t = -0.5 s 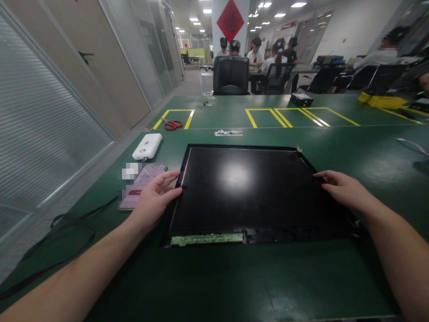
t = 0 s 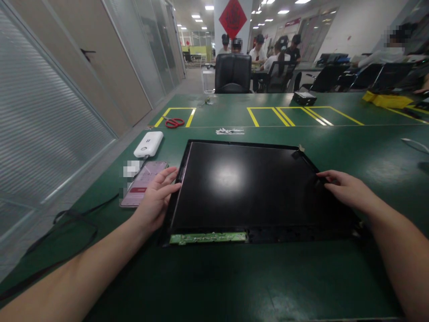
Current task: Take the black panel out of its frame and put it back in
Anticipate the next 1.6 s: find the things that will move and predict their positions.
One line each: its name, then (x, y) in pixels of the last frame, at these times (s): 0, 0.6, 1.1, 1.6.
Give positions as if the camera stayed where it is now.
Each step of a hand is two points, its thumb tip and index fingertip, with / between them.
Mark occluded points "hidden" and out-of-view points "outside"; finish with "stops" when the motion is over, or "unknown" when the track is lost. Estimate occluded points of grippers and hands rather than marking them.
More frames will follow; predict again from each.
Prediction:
left hand: (182, 186)/(175, 170) (182, 185)/(177, 167) (187, 187)/(191, 178) (189, 188)/(190, 176)

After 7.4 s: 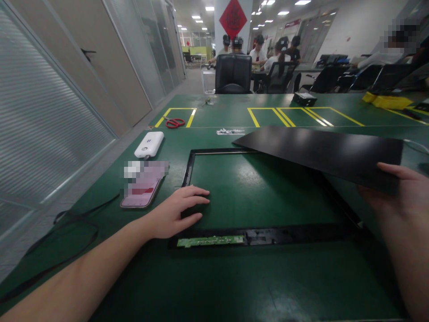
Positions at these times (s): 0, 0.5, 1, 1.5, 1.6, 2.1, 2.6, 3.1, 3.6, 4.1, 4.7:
black flat display panel: (325, 152) (303, 153) (262, 174) (244, 181) (244, 183) (247, 186) (253, 188) (254, 188) (256, 190) (254, 189) (252, 191)
left hand: (199, 213)/(211, 205) (194, 195)/(204, 187) (176, 180)/(185, 168) (178, 183)/(174, 170) (180, 184)/(174, 173) (187, 184)/(183, 176) (194, 186)/(192, 181) (193, 190)/(193, 180) (195, 192)/(196, 186) (193, 191)/(195, 183) (191, 191)/(194, 183)
right hand: (372, 169)/(386, 163) (384, 165)/(376, 157) unknown

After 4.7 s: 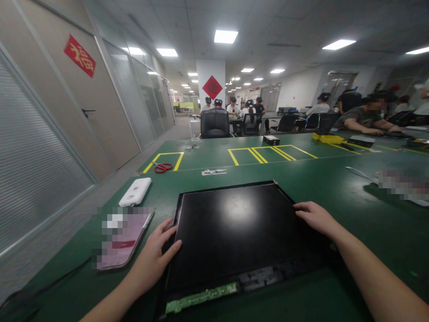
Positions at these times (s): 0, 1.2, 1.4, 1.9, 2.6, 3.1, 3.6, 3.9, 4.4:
left hand: (177, 239)/(180, 229) (173, 240)/(178, 224) (173, 241)/(180, 225) (171, 235)/(176, 222) (174, 231)/(170, 219) (176, 232)/(169, 216) (177, 232)/(170, 215) (177, 235)/(171, 216) (179, 239)/(178, 216)

